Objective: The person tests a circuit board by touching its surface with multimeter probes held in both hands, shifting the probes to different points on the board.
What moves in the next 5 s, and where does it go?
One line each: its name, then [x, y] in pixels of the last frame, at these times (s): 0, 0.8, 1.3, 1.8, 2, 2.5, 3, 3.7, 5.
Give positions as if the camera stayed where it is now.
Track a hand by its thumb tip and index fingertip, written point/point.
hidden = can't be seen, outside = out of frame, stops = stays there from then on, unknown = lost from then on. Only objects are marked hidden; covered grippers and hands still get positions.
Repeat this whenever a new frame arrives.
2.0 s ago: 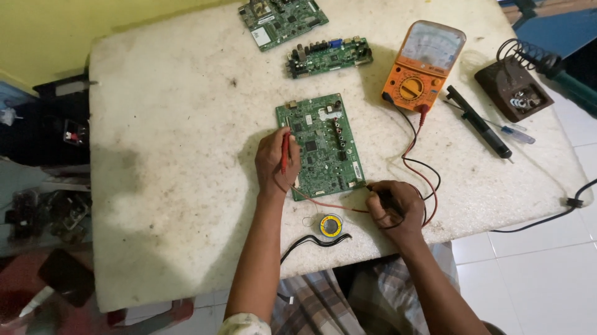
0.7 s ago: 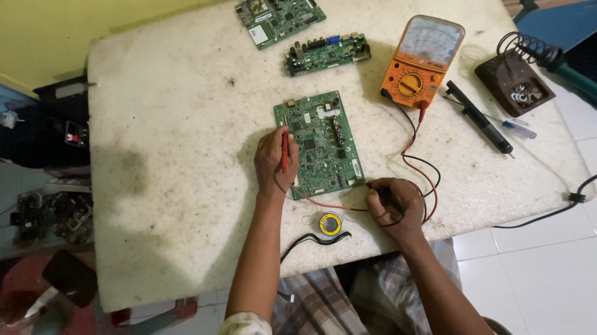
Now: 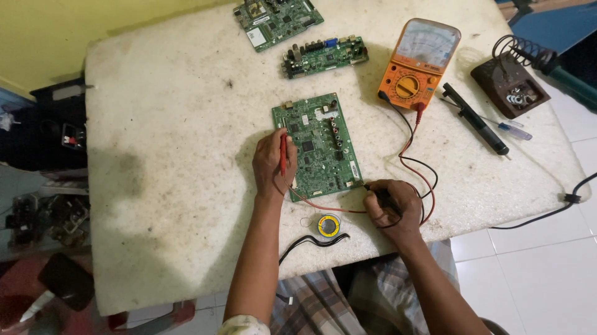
red multimeter probe: [283, 153] [283, 153] [283, 154] [283, 154] [283, 154] [283, 155] [281, 154] [262, 132] [270, 140]
left hand: [289, 139]/[286, 130] [289, 138]/[287, 131] [289, 139]/[287, 131] [290, 139]/[287, 131] [290, 139]/[287, 131] [290, 139]/[287, 132] [289, 139]/[287, 132] [285, 128]/[283, 124] [285, 128]/[283, 119]

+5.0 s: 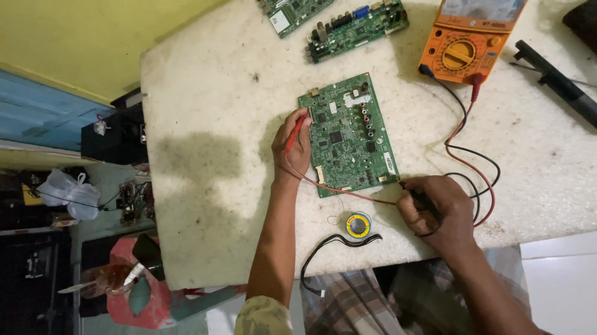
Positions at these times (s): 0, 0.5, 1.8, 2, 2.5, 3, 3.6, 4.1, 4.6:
red multimeter probe: [294, 134] [296, 133] [292, 148] [286, 176] [290, 142] [296, 134] [299, 134] [296, 146] [297, 146]
left hand: [309, 120]/[306, 110] [311, 118]/[307, 108] [306, 135]/[303, 125] [298, 160]/[297, 150] [303, 127]/[301, 119] [310, 119]/[306, 108] [312, 119]/[307, 108] [311, 129]/[309, 120] [312, 129]/[309, 121]

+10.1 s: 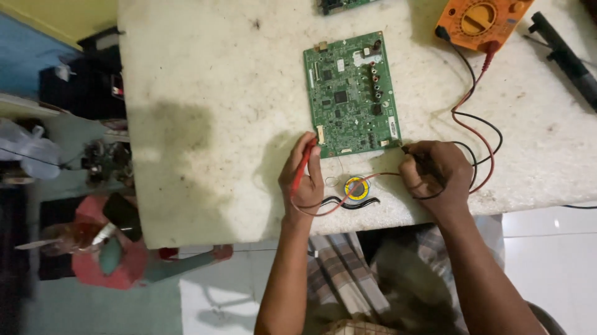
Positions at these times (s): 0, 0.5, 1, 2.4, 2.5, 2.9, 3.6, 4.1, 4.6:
red multimeter probe: [302, 167] [315, 160] [313, 162] [312, 152] [311, 153] [309, 153] [305, 158] stops
left hand: [316, 149]/[312, 134] [328, 142]/[322, 130] [326, 142]/[321, 132] [324, 138]/[325, 133] stops

